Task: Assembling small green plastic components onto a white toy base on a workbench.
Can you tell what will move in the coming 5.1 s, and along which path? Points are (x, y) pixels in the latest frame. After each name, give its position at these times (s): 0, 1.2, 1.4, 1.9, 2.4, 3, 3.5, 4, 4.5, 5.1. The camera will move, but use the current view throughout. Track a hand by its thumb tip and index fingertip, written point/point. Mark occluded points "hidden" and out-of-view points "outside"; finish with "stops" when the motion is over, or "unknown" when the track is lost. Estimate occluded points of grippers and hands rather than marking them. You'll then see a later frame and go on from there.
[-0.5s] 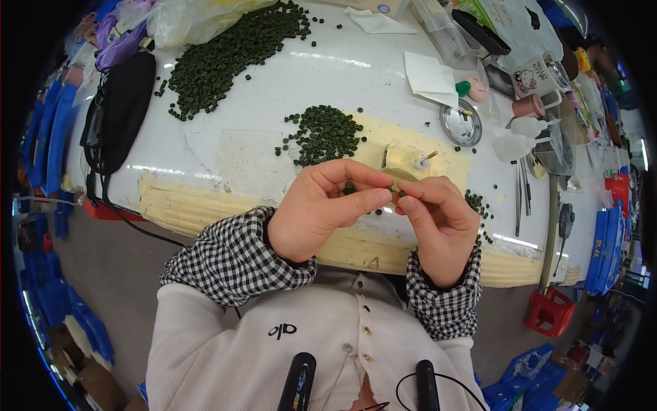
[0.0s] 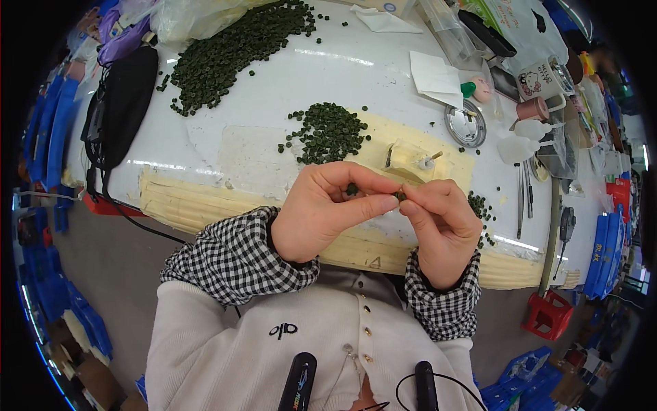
small dark green plastic component: (398, 195) (416, 193) (410, 192) (393, 185) (391, 189) (391, 195) (393, 192) (406, 186) (393, 172) (397, 171)
thin needle applicator with tan handle: (434, 157) (434, 157) (434, 157) (434, 157) (434, 157) (434, 157) (434, 157) (434, 157) (444, 158) (456, 159)
left hand: (386, 205)/(391, 190) (399, 206)/(401, 196) (394, 203)/(398, 187) (379, 196)/(386, 180) (375, 199)/(382, 183) (374, 204)/(384, 189) (377, 200)/(385, 184) (390, 192)/(399, 176) (381, 177)/(386, 166) (385, 177)/(390, 164)
right hand: (400, 207)/(404, 187) (419, 208)/(420, 185) (414, 215)/(412, 189) (401, 214)/(398, 183) (400, 218)/(397, 190) (400, 220)/(396, 197) (402, 221)/(400, 195) (455, 177)/(462, 159) (430, 163)/(438, 157) (454, 164)/(462, 155)

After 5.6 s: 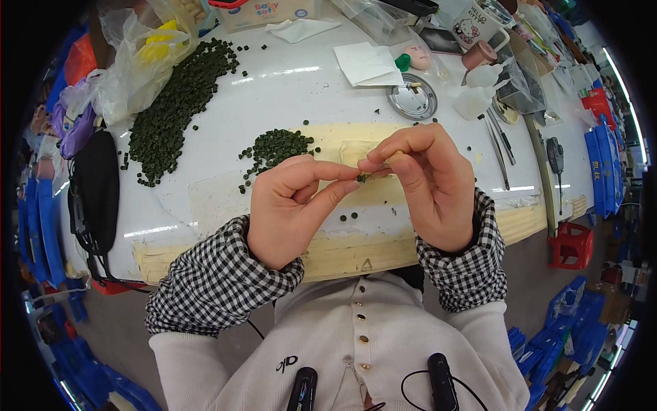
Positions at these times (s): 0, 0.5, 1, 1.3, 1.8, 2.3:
small dark green plastic component: (361, 178) (361, 178) (361, 179) (360, 178) (352, 177) (350, 186)
thin needle applicator with tan handle: (385, 164) (385, 167) (389, 163) (389, 145) (378, 145) (378, 145)
left hand: (348, 191)/(349, 174) (349, 192)/(350, 172) (348, 192)/(351, 173) (347, 191)/(349, 172) (340, 190)/(343, 173) (336, 199)/(340, 186)
right hand: (391, 157)/(386, 151) (400, 151)/(393, 147) (406, 151)/(402, 144) (402, 142)/(404, 133) (380, 206)/(371, 175) (390, 208)/(385, 171)

